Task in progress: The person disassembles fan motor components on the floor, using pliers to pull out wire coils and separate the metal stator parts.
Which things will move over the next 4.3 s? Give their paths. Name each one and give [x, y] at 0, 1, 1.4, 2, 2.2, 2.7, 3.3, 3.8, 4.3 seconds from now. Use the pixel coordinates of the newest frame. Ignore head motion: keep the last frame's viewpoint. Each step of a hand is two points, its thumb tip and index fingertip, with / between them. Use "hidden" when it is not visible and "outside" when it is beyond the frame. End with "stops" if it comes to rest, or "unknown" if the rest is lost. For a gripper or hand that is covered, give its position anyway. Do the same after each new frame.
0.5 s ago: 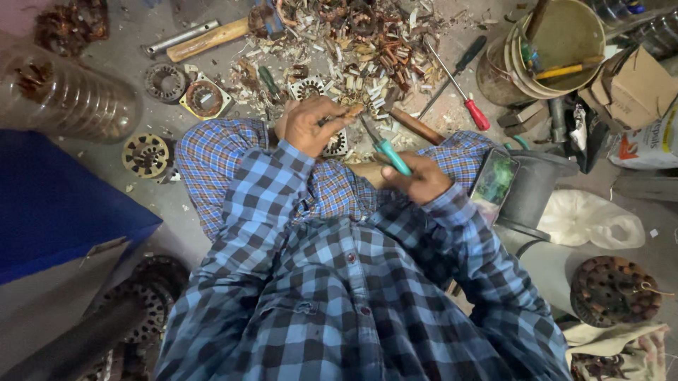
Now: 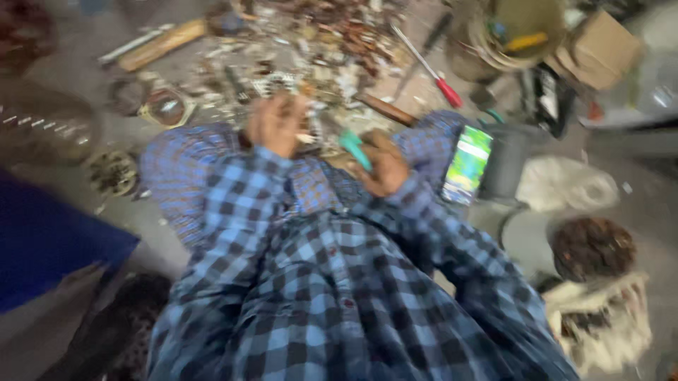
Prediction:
teal-handled pliers: [350, 144] [351, 114] [337, 105] [325, 113] [322, 121] [324, 155] [336, 166] [338, 183] [339, 166]
copper wire coil with white insulation: [305, 111] [293, 111] [302, 115] [96, 117] [3, 118] [274, 105] [291, 123] [291, 146] [291, 131]
left hand: [307, 102]/[297, 108] [288, 94]/[294, 106] [296, 99]/[302, 99] outside outside [262, 122]/[252, 89] [287, 143]/[273, 116] [286, 148]/[283, 118] [295, 148]/[293, 137]
right hand: [351, 166]/[348, 146] [343, 138]/[337, 121] [323, 126]/[321, 117] [311, 137]/[312, 133] [308, 142]/[306, 138] [322, 183]/[308, 153] [328, 193]/[320, 174] [332, 207]/[325, 182] [349, 193]/[325, 187]

